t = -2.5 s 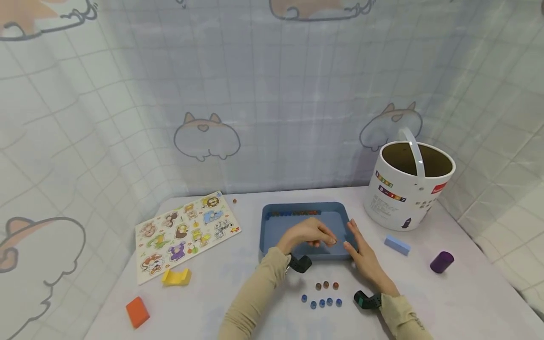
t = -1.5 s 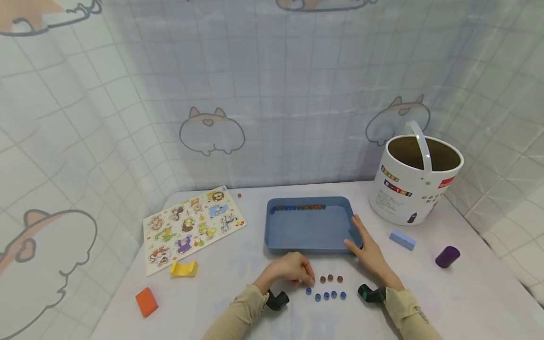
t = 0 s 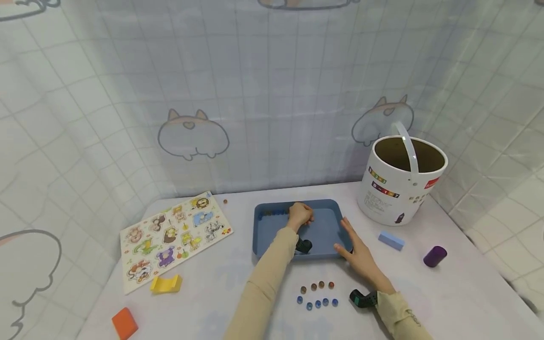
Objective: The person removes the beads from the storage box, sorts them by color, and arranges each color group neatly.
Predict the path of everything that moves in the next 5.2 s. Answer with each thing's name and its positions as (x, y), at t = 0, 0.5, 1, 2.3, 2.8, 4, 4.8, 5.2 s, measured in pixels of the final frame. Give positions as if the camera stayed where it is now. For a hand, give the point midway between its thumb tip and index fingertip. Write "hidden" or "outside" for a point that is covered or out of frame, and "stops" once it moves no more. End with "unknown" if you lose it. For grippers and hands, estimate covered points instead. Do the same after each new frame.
blue glass bead: hidden (314, 217) (299, 231) (290, 294) (290, 295) (288, 304) stops
red-brown glass bead: hidden hidden (320, 220) (320, 220) (320, 220) (320, 220) (331, 227) (333, 228)
left hand: (306, 214) (310, 218) (294, 234) (292, 305) (294, 307) (288, 296) (330, 221) (329, 221)

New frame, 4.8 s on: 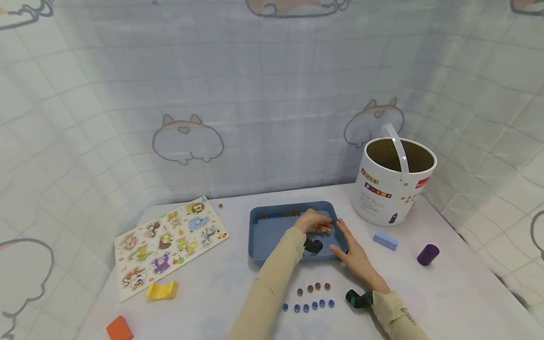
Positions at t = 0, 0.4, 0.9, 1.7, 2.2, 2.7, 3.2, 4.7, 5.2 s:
red-brown glass bead: (326, 227) (329, 229) (297, 229) (291, 292) stops
left hand: (325, 222) (325, 222) (291, 230) (286, 296) (291, 235) (293, 209) (293, 215) (276, 293) (281, 290)

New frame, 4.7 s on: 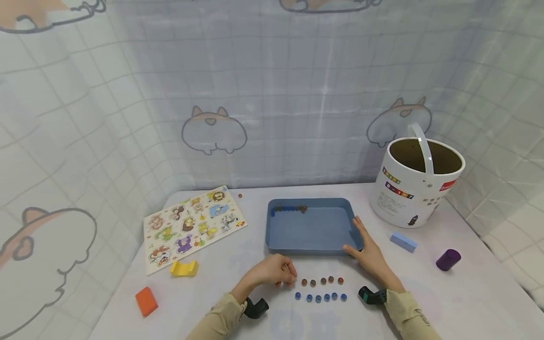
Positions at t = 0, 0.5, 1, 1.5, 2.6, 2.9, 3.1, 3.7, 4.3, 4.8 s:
red-brown glass bead: hidden hidden hidden hidden (294, 212) (288, 228) (286, 246) (288, 283) stops
left hand: (289, 282) (294, 280) (297, 209) (297, 208) (289, 213) (282, 229) (280, 249) (283, 289) (281, 239) (299, 206)

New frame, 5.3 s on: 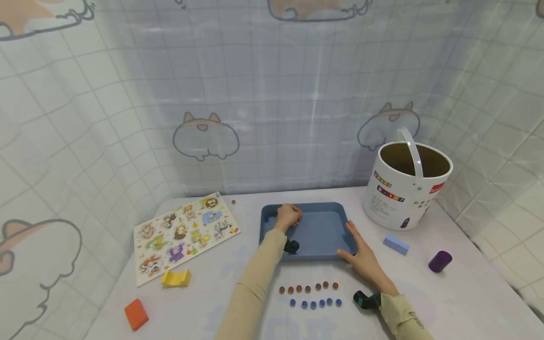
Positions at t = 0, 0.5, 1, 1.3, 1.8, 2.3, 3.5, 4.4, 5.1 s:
red-brown glass bead: hidden (297, 207) (279, 230) (272, 261) (273, 289) stops
brown glass bead: hidden hidden hidden hidden hidden hidden hidden (286, 218) (262, 271)
left hand: (294, 215) (292, 208) (272, 234) (266, 265) (267, 292) (267, 257) (289, 214) (280, 218) (255, 277)

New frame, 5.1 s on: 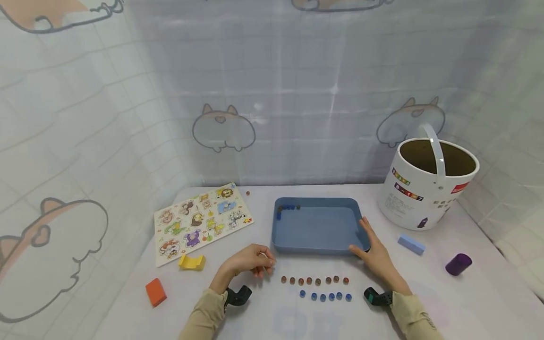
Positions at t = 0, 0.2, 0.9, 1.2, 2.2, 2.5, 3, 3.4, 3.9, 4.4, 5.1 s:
brown glass bead: (274, 262) (276, 271) (278, 278) stops
brown glass bead: (298, 207) (298, 207) (298, 207) hidden hidden (307, 206) (292, 207) (271, 249) (270, 278) stops
left hand: (267, 267) (270, 276) (276, 256) (293, 206) (304, 210) (301, 206) (286, 210) (266, 250) (263, 280) (263, 251) (288, 206)

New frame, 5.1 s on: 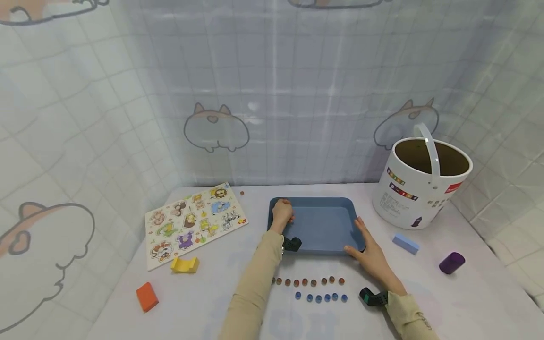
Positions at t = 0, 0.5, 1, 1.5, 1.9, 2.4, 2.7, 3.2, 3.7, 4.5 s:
blue glass bead: hidden hidden (297, 218) (287, 284) (288, 295) stops
left hand: (282, 206) (284, 212) (291, 220) (281, 287) (283, 299) (282, 250) (284, 210) (277, 205) (284, 213) (285, 226)

